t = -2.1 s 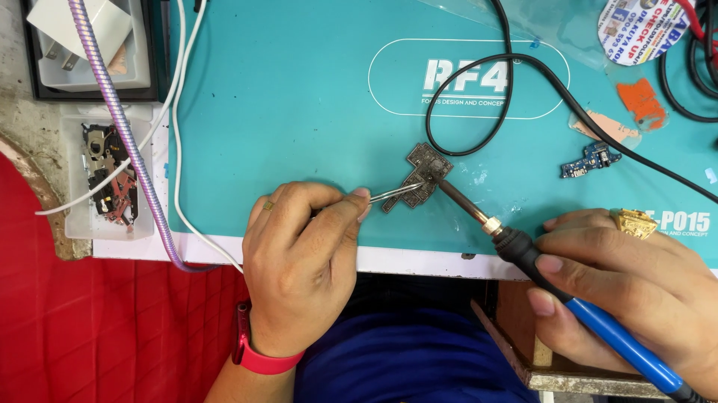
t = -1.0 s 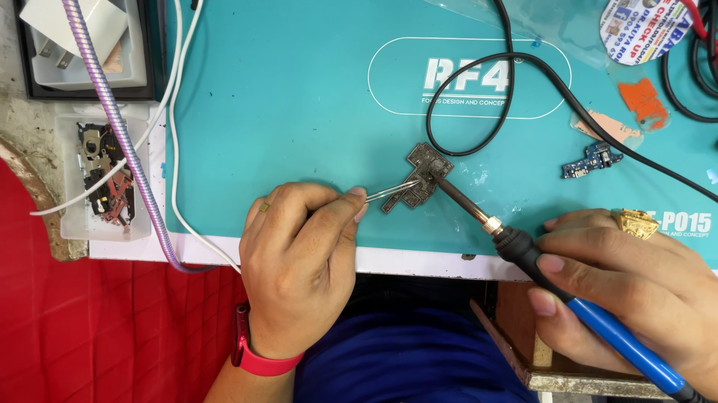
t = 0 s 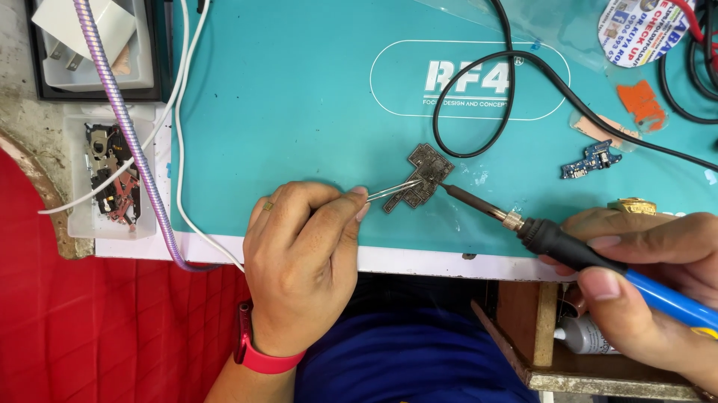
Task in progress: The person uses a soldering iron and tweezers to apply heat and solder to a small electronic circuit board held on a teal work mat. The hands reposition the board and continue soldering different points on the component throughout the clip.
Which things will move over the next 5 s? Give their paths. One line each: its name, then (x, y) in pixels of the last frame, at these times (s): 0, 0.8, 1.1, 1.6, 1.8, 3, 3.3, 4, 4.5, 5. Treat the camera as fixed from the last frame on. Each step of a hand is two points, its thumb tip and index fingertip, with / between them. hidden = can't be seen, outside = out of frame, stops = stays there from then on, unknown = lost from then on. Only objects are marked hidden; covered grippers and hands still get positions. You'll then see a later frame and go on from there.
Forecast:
blue-handled soldering iron: (578, 256) (579, 250) (577, 254) (554, 273) (548, 276) (566, 271) (558, 269) stops
right hand: (598, 281)/(618, 245) (595, 275)/(623, 243) (589, 276)/(614, 244) (548, 298)/(565, 266) (540, 306)/(558, 274) (565, 293)/(581, 257) (556, 291)/(575, 252) (548, 287)/(567, 251) stops

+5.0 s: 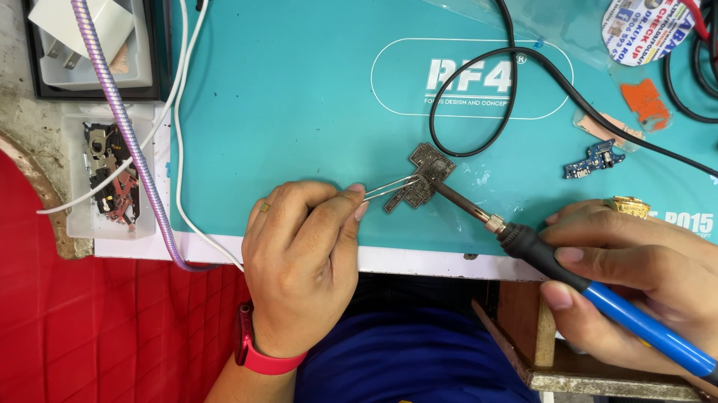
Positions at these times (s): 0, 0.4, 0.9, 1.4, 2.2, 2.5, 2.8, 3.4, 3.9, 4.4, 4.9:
blue-handled soldering iron: (558, 270) (556, 270) (565, 266) (560, 265) (560, 261) (560, 263) (563, 263) (564, 263) (569, 266) (572, 270) (581, 271)
left hand: (353, 197)/(358, 197) (355, 196)/(357, 191) (323, 187)/(354, 181) (327, 186)/(365, 182) (333, 188)/(361, 182) stops
right hand: (552, 290)/(571, 251) (551, 291)/(569, 258) (559, 286)/(571, 251) (552, 285)/(576, 244) (553, 283)/(569, 243) (552, 281)/(573, 244) (556, 281)/(569, 246) (557, 282)/(575, 249) (568, 291)/(588, 252) (569, 290)/(589, 257) (582, 290)/(609, 257)

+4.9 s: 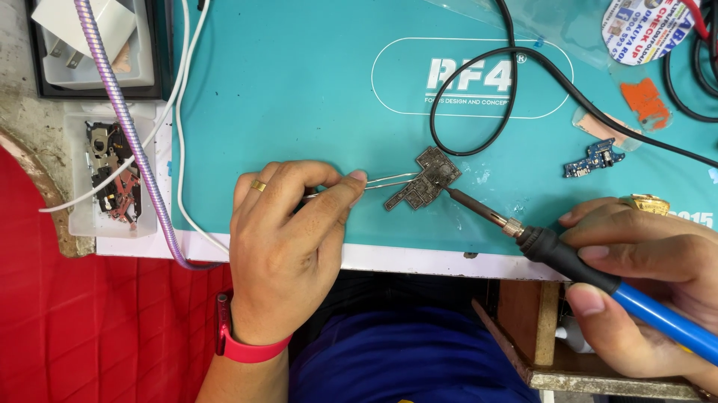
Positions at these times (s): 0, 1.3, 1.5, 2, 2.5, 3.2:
right hand: (582, 289)/(609, 256) (592, 287)/(616, 250) (596, 290)/(621, 255) (589, 285)/(600, 246) (587, 281)/(592, 246) (584, 281)/(593, 242)

